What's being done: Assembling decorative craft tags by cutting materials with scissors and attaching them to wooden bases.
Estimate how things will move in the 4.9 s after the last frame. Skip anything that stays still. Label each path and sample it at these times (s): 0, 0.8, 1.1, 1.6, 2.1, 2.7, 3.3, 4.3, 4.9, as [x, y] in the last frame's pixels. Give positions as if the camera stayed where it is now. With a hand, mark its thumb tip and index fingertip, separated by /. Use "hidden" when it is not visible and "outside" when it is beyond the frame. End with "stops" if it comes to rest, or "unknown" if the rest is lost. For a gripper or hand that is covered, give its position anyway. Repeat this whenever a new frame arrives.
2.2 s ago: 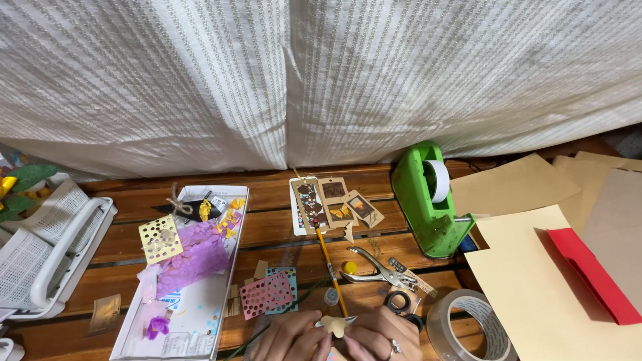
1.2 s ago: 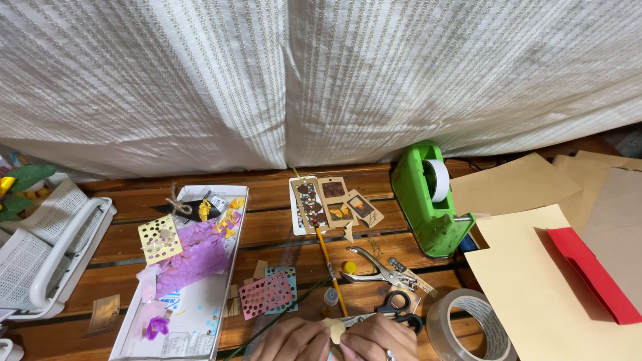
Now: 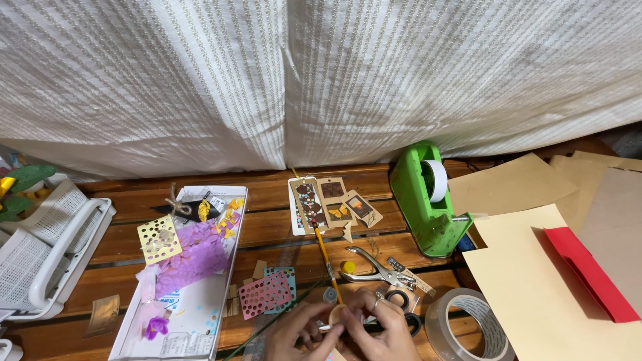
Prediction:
small tan flower-shaped paper cutout: [337, 315] [354, 293] [344, 300] [340, 317] [336, 316] [336, 311] [331, 315] [337, 321] [337, 315]
left hand: [341, 322]/[339, 308] [314, 312]/[308, 340] [334, 317]/[330, 290] [340, 330]/[336, 301] [343, 328]/[337, 302] [336, 325]/[337, 304] [324, 312]/[326, 325] [333, 331]/[344, 306] [335, 325]/[335, 303]
right hand: [343, 309]/[351, 320] [365, 292]/[363, 303] [352, 300]/[352, 309] [341, 310]/[349, 314] [338, 313]/[347, 315] [345, 306]/[355, 312] [338, 311]/[332, 307] [338, 314]/[336, 314] [347, 303]/[340, 316]

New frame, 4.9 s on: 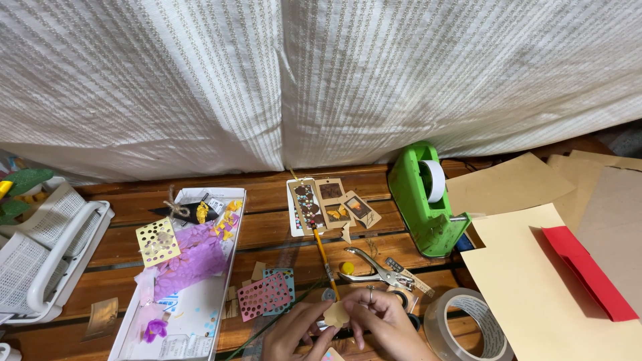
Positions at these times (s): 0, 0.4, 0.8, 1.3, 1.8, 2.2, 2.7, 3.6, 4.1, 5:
left hand: [334, 325]/[334, 303] [335, 321]/[334, 305] [337, 324]/[331, 300] [333, 318]/[334, 323] [331, 317]/[332, 320] [329, 316]/[330, 317] [332, 317]/[332, 320] [320, 314]/[330, 295] [321, 316]/[331, 298] [325, 317]/[328, 324]
right hand: [346, 303]/[339, 316] [346, 307]/[340, 317] [345, 307]/[340, 319] [347, 298]/[333, 314] [346, 311]/[342, 313] [343, 315]/[345, 317] [344, 318]/[349, 320] [331, 334]/[336, 312] [337, 314]/[342, 314] [336, 316]/[340, 320]

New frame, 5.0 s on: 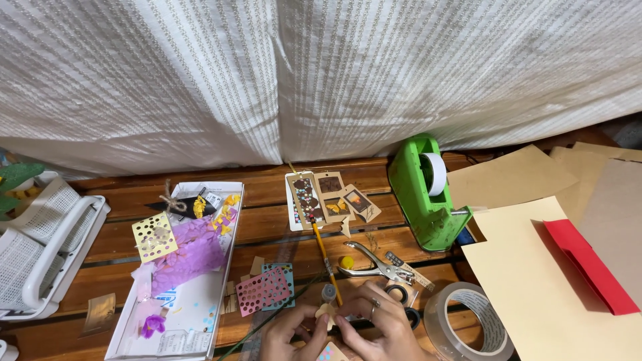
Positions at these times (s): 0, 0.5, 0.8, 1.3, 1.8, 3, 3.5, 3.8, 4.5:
small tan flower-shaped paper cutout: [326, 314] [327, 317] [332, 310] [336, 305] [338, 304] [337, 303] [334, 309] [331, 315] [329, 317]
right hand: [336, 313]/[340, 317] [335, 314]/[341, 318] [344, 307]/[348, 314] [347, 301]/[356, 313] [348, 301]/[356, 310] [347, 303]/[351, 310] [343, 305]/[350, 313] [339, 312]/[355, 323] [338, 312]/[351, 323]

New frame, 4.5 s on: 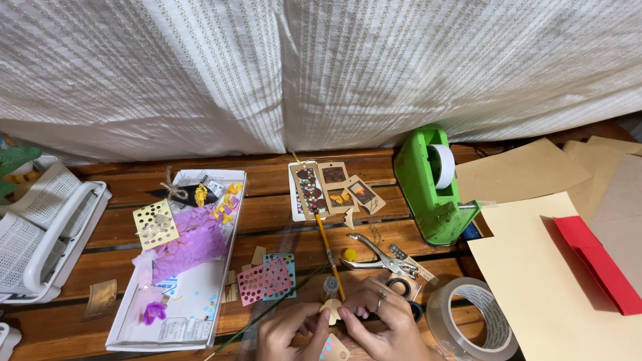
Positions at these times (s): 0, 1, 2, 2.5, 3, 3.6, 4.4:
small tan flower-shaped paper cutout: [331, 310] [330, 310] [330, 311] [332, 313] [333, 313] [332, 316] [333, 328]
left hand: [324, 310]/[325, 314] [325, 311]/[326, 314] [324, 309]/[329, 313] [320, 316]/[328, 309] [322, 326]/[324, 310] [321, 328]/[324, 311] [309, 318]/[314, 304]
right hand: [340, 305]/[353, 316] [339, 307]/[347, 312] [338, 307]/[348, 312] [341, 305]/[351, 312] [344, 304]/[348, 313] [341, 316]/[346, 314] [344, 324]/[347, 329]

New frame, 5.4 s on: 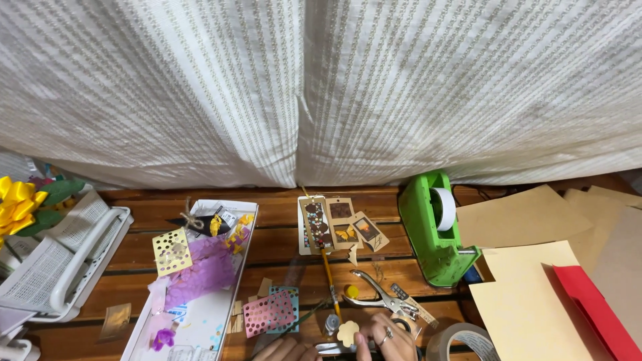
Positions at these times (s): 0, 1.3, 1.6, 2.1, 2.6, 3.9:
small tan flower-shaped paper cutout: [348, 333] [370, 306] [380, 300] [407, 282] [393, 288] [356, 319]
small uncapped glue stick: [332, 324] [332, 324] [359, 312] [372, 325] [328, 307] hidden
left hand: [322, 351]/[310, 360] [320, 325]/[323, 320] [348, 310]/[351, 325] [372, 338]/[364, 310] [333, 324]/[336, 310] [351, 320]/[354, 325]
right hand: [360, 328]/[362, 343] [382, 304]/[384, 319] [392, 304]/[392, 312] [418, 287]/[420, 296] [402, 294]/[407, 304] [363, 317]/[362, 322]

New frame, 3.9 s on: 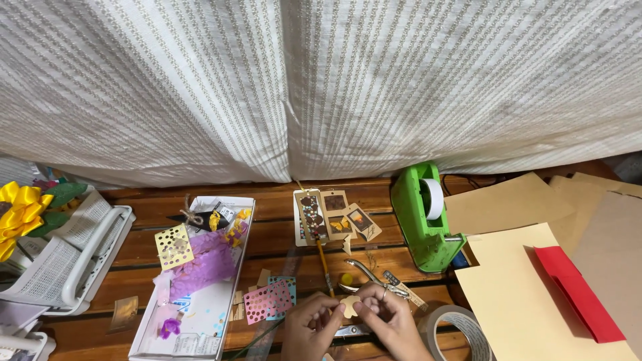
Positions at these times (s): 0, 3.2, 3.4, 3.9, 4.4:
left hand: [344, 307]/[347, 311] [347, 312]/[344, 330] [353, 318]/[349, 334] [348, 308]/[352, 312] [349, 308]/[353, 313]
right hand: [355, 304]/[354, 308] [360, 303]/[360, 313] [357, 310]/[361, 315] [351, 314]/[360, 321] [391, 310]/[381, 307]

